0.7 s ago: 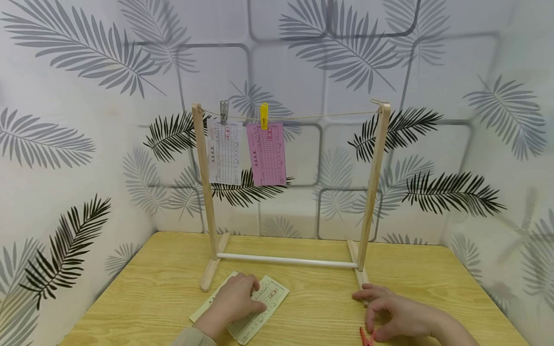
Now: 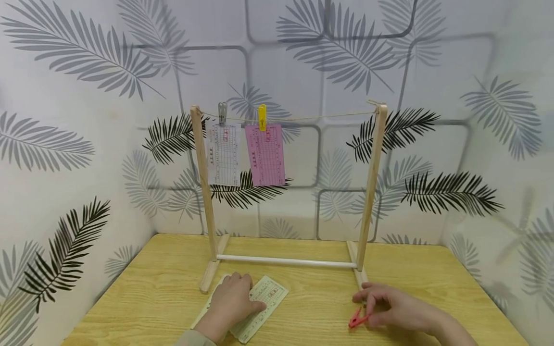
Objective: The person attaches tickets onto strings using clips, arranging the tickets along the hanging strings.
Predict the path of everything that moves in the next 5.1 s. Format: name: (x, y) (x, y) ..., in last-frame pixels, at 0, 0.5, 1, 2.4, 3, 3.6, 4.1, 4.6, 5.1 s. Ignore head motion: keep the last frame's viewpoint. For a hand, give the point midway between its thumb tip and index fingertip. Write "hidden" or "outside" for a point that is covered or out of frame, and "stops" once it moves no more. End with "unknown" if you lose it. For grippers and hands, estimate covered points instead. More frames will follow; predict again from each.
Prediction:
red clothespin: (357, 320) (353, 309) (350, 305) (350, 286) (352, 266) (349, 221) (339, 175) (328, 146) (316, 119)
pale yellow ticket: (259, 309) (261, 307) (262, 306) (268, 298) (275, 272) (290, 245) (301, 223) (304, 205) (305, 194)
left hand: (262, 289) (264, 288) (263, 281) (265, 273) (267, 253) (279, 231) (288, 212) (290, 196) (290, 187)
right hand: (362, 305) (358, 299) (354, 294) (351, 271) (351, 254) (347, 212) (338, 169) (327, 142) (316, 117)

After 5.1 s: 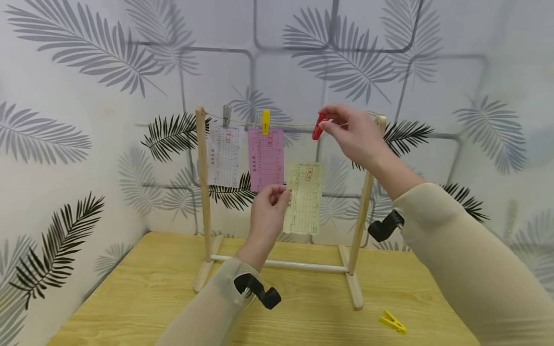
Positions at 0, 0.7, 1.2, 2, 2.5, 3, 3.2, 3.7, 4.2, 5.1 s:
red clothespin: (319, 126) (309, 110) (306, 113) (305, 125) (304, 129) (305, 132) (304, 133) (305, 133) (304, 127) (304, 126)
pale yellow ticket: (304, 198) (303, 192) (303, 187) (304, 179) (302, 177) (302, 177) (301, 176) (301, 177) (305, 169) (301, 164)
left hand: (289, 190) (289, 186) (289, 180) (289, 174) (288, 171) (287, 171) (287, 171) (286, 171) (282, 173) (272, 190)
right hand: (319, 124) (308, 109) (304, 111) (302, 121) (301, 125) (301, 128) (301, 128) (302, 128) (303, 123) (324, 147)

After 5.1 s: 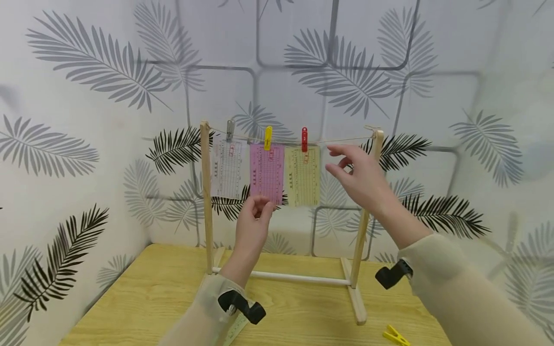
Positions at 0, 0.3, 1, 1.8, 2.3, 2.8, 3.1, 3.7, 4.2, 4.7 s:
pale yellow ticket: (237, 327) (237, 327) (237, 327) (237, 327) (237, 327) (237, 327) (237, 327) (245, 313) (247, 314) (250, 314)
left hand: (273, 201) (272, 210) (269, 229) (262, 247) (245, 266) (235, 280) (234, 287) (233, 293) (235, 297) (238, 300)
right hand: (325, 158) (330, 185) (345, 239) (368, 275) (382, 288) (389, 300) (388, 306) (387, 308) (384, 315) (387, 321)

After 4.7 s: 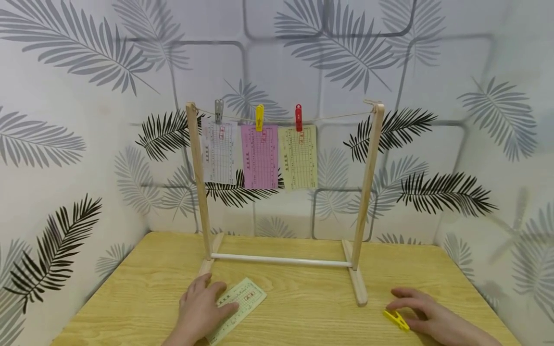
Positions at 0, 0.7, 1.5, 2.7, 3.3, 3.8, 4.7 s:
pale yellow ticket: (235, 309) (236, 308) (238, 304) (244, 306) (246, 303) (245, 302) (245, 296)
yellow clothespin: (397, 320) (397, 317) (395, 317) (392, 315) (392, 306) (393, 304) (397, 296)
right hand: (387, 304) (391, 305) (387, 299) (391, 301) (391, 295) (392, 292) (395, 283)

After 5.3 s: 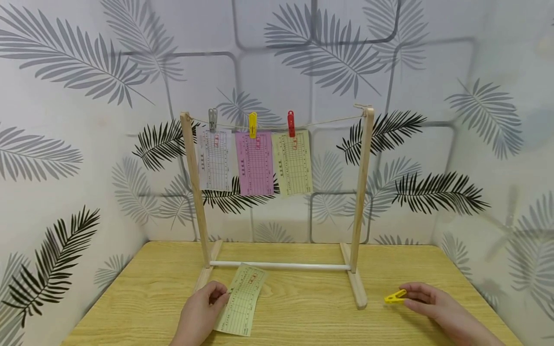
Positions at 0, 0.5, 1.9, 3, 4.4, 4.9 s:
pale yellow ticket: (241, 299) (243, 294) (283, 245) (309, 211) (323, 187) (330, 178)
yellow clothespin: (396, 297) (396, 295) (391, 208) (370, 154) (346, 110) (341, 110)
left hand: (234, 284) (235, 278) (270, 238) (295, 207) (308, 186) (313, 177)
right hand: (393, 282) (392, 276) (389, 201) (370, 148) (342, 107) (336, 106)

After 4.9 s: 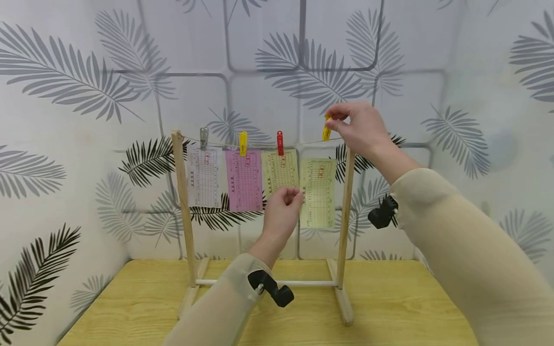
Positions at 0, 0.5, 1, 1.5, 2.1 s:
pale yellow ticket: (318, 193) (320, 187) (323, 185) stops
yellow clothespin: (327, 129) (326, 135) (325, 141) stops
right hand: (323, 125) (321, 132) (321, 136) stops

